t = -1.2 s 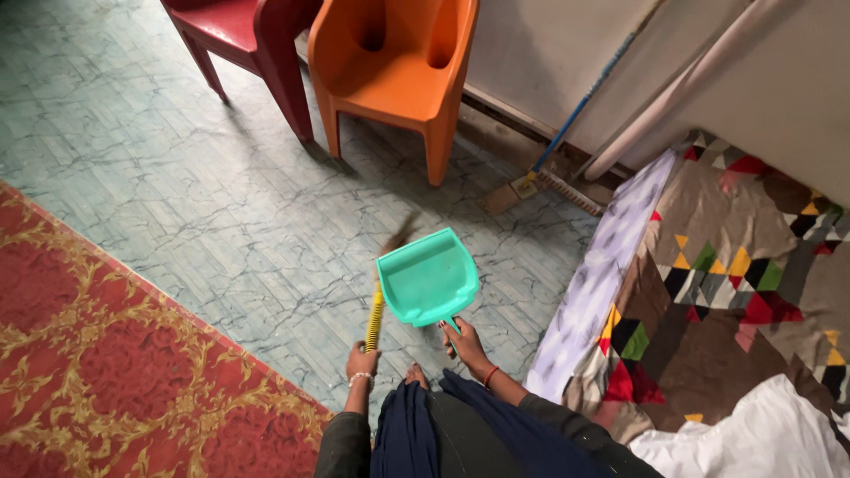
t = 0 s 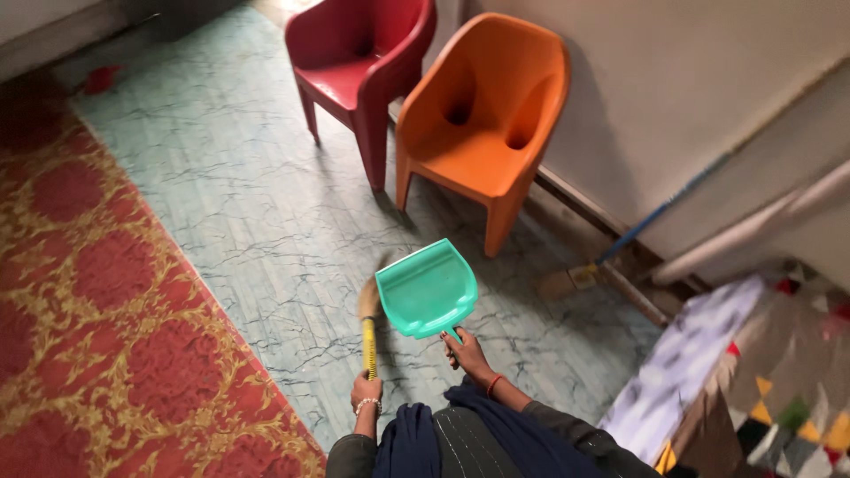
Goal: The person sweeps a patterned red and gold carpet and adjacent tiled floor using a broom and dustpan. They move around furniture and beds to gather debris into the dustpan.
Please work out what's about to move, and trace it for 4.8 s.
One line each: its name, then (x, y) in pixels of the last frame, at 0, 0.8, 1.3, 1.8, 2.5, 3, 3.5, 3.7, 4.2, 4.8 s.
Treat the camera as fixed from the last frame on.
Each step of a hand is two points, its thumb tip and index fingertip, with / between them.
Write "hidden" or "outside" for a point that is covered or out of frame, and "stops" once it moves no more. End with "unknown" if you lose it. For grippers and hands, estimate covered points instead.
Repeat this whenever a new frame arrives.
green plastic dustpan: (428, 288) (446, 328) (455, 355) (453, 359) (457, 354) (438, 346) (443, 346) (441, 343) (444, 345) (436, 350)
grass broom with yellow handle: (368, 325) (409, 370) (373, 383) (363, 454) (370, 384) (393, 408) (376, 355) (377, 365) (426, 358) (343, 433)
left hand: (377, 373)/(364, 363) (421, 426)/(404, 420) (409, 429)/(385, 431) (430, 460)/(427, 472) (419, 413)/(410, 420) (448, 437)/(446, 440) (424, 412)/(408, 412) (441, 408)/(426, 410) (453, 416)/(430, 406) (408, 430)/(388, 448)
right hand: (444, 333)/(445, 342) (471, 365)/(475, 374) (487, 388)/(493, 397) (488, 390)/(492, 396) (493, 386)/(499, 394) (474, 378)/(482, 385) (480, 378)/(484, 384) (478, 376)/(483, 382) (480, 377)/(484, 384) (474, 381)/(481, 387)

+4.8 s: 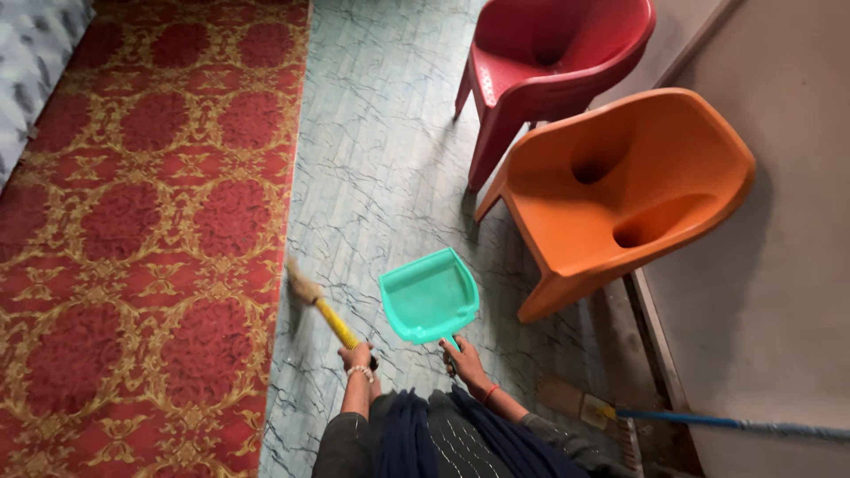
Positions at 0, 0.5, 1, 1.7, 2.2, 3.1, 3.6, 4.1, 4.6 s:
green plastic dustpan: (429, 296) (422, 295) (399, 279) (384, 265) (377, 245) (368, 204) (392, 146) (416, 122) (430, 87)
grass broom with yellow handle: (324, 308) (375, 304) (370, 272) (333, 279) (371, 250) (339, 227) (376, 159) (313, 128) (401, 103)
left hand: (370, 342)/(348, 344) (398, 356)/(383, 348) (367, 323)/(360, 312) (356, 325)/(340, 315) (363, 304)/(353, 286) (357, 269)/(343, 260) (361, 198)/(356, 190) (343, 158)/(327, 157) (398, 136)/(390, 129)
right hand: (442, 341)/(445, 350) (435, 339)/(437, 348) (410, 323)/(412, 333) (391, 309)/(395, 318) (383, 287)/(385, 298) (376, 241)/(377, 249) (396, 182)/(398, 191) (416, 155)/(415, 165) (426, 116)/(426, 126)

